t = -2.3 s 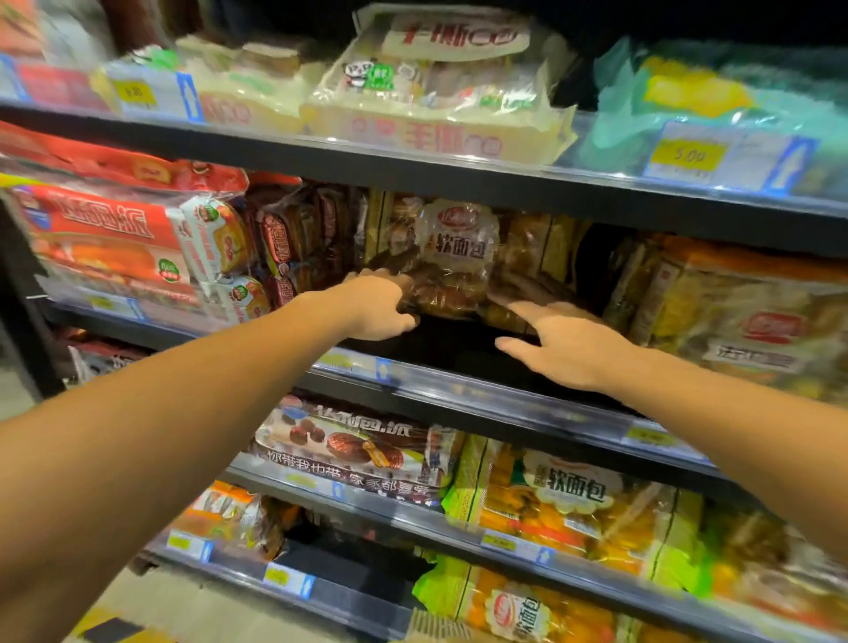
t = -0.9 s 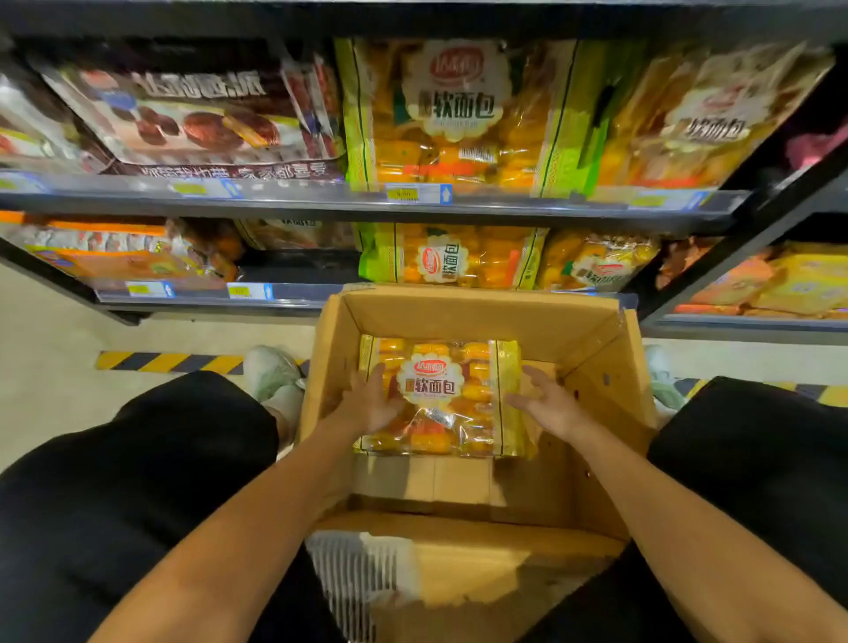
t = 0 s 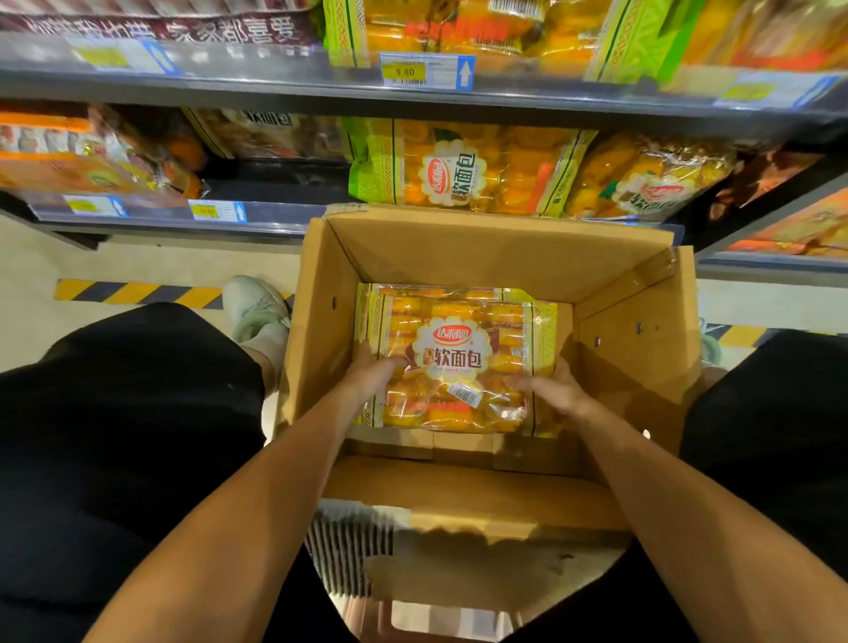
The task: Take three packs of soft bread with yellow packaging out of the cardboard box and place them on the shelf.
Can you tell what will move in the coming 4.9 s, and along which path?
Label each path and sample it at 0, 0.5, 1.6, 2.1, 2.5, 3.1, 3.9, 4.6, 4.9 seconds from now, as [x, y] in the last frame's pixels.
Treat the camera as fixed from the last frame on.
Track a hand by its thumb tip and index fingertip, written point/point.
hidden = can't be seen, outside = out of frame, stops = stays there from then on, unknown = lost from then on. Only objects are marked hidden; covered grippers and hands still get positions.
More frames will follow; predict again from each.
yellow soft bread pack: [454, 361] [467, 346] hidden hidden hidden hidden hidden hidden hidden
left hand: [410, 359]/[387, 341] [395, 344]/[376, 313] unknown
right hand: [495, 384]/[530, 360] [514, 348]/[557, 323] unknown

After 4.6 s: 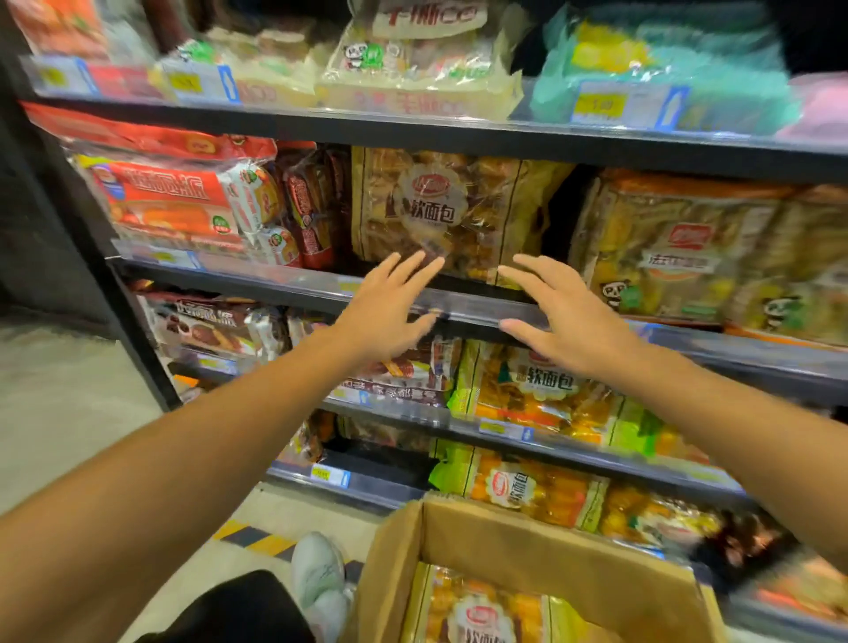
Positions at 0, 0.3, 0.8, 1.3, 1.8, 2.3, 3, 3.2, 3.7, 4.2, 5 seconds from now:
yellow soft bread pack: [490, 614] [490, 614] [490, 614] [490, 614] outside outside [530, 616] [541, 588] [519, 458] [462, 306] [433, 236]
left hand: [439, 323]/[441, 267] [461, 503]/[468, 441] outside/[466, 624] outside/[458, 633] outside/[429, 611] outside [472, 606]/[446, 552] [467, 576]/[441, 523] [404, 471]/[373, 416] [317, 347]/[276, 287] [351, 271]/[304, 223]
right hand: [506, 333]/[506, 275] [565, 554]/[556, 480] outside outside outside outside outside/[621, 614] [598, 638]/[640, 585] [589, 538]/[663, 466] [544, 381]/[603, 309] [507, 265]/[525, 238]

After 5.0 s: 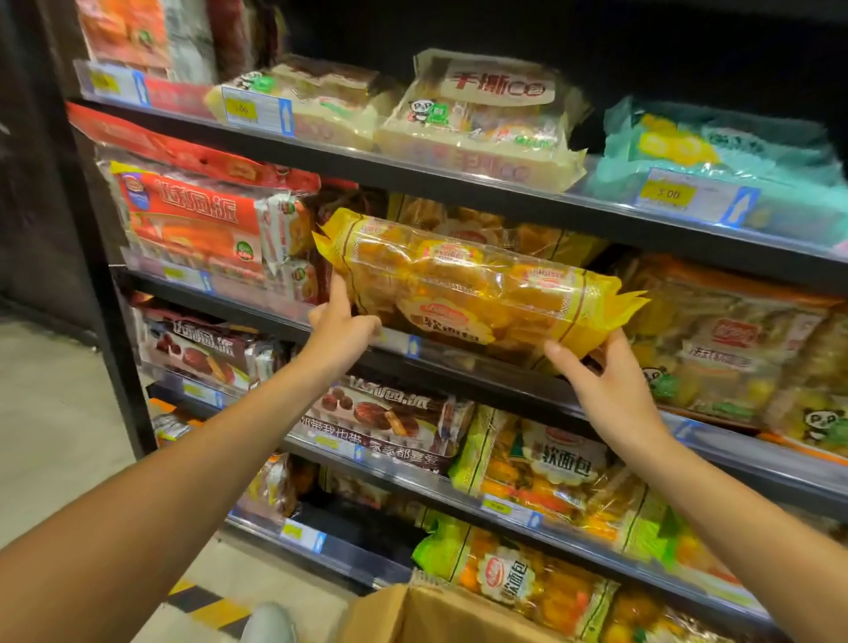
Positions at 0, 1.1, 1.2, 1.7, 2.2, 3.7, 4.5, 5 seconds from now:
yellow soft bread pack: [470, 294] [478, 281] [479, 279] [474, 277] [474, 275] [456, 278] stops
left hand: [379, 318]/[336, 262] [459, 318]/[466, 252] [452, 325]/[458, 252] [443, 325]/[443, 251] [461, 319]/[454, 264] [696, 386]/[705, 338] [624, 581]/[641, 530] [524, 537]/[518, 492]
right hand: [553, 337]/[570, 311] [524, 357]/[522, 284] [522, 350]/[523, 277] [506, 343]/[508, 275] [506, 346]/[516, 281] [842, 412]/outside [726, 625]/[717, 550] [608, 564]/[605, 521]

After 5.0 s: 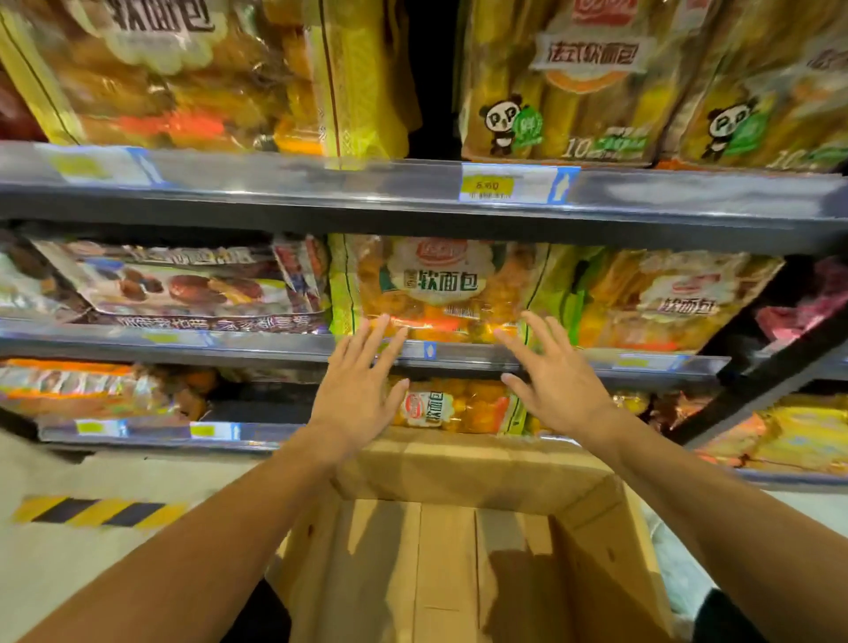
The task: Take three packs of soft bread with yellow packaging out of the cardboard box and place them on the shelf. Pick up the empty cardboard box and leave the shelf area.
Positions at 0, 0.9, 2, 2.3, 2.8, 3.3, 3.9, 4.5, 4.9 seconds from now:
open cardboard box: [464, 550] [464, 550] [464, 550] [464, 550] [464, 550] [464, 550] [464, 550] [464, 550] [467, 630]
left hand: [409, 375]/[401, 329] [501, 399]/[520, 343] [602, 349]/[635, 296] [520, 429]/[543, 357] [312, 607]/[309, 512] [340, 623]/[338, 533] outside/[362, 592] outside/[277, 607] outside/[248, 622]
right hand: [506, 373]/[502, 331] [638, 357]/[644, 300] [712, 346]/[731, 287] [638, 447]/[632, 373] [579, 634]/[569, 529] [528, 638]/[532, 541] outside outside outside

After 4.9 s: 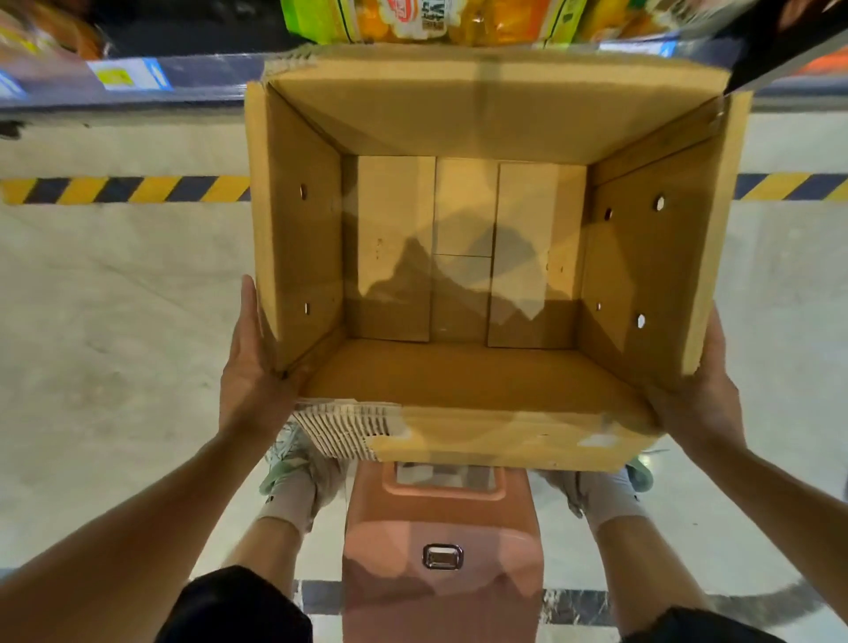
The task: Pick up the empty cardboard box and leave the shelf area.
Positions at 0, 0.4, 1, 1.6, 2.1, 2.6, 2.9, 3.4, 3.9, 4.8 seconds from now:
open cardboard box: [474, 265] [477, 262] [528, 351] outside hidden hidden hidden hidden hidden hidden
left hand: [319, 342]/[242, 277] [298, 346]/[252, 284] [231, 413]/[186, 285] unknown
right hand: [648, 368]/[714, 304] [658, 377]/[709, 312] outside unknown

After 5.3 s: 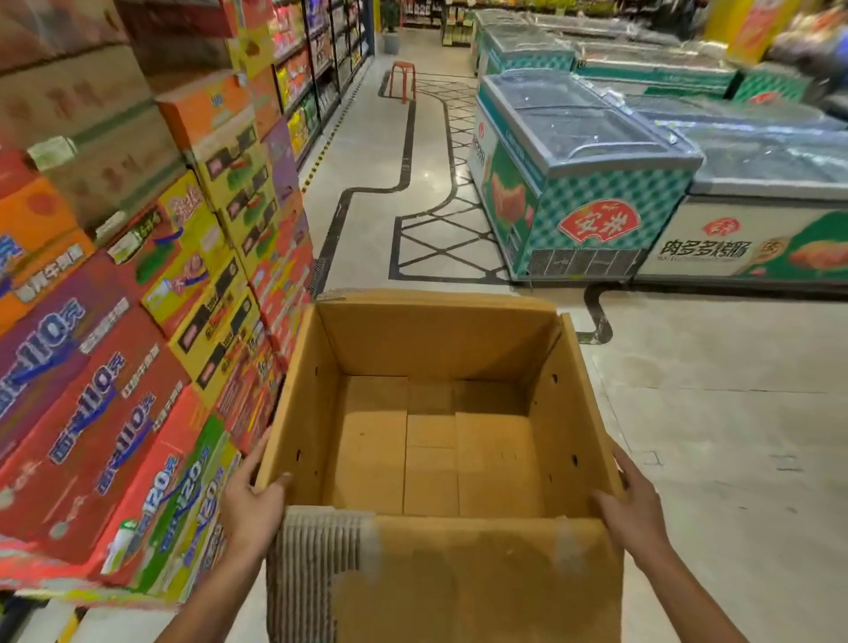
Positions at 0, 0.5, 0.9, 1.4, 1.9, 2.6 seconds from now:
open cardboard box: [440, 464] [483, 267] [473, 186] [460, 147] [465, 136] [459, 203]
left hand: [297, 463]/[275, 421] [395, 258]/[383, 235] [404, 188]/[392, 174] [409, 150]/[400, 140] [426, 134]/[418, 126] [427, 201]/[421, 200]
right hand: [593, 479]/[608, 432] [574, 295]/[590, 272] [545, 205]/[552, 185] [513, 152]/[520, 138] [505, 147]/[508, 137] [494, 210]/[497, 205]

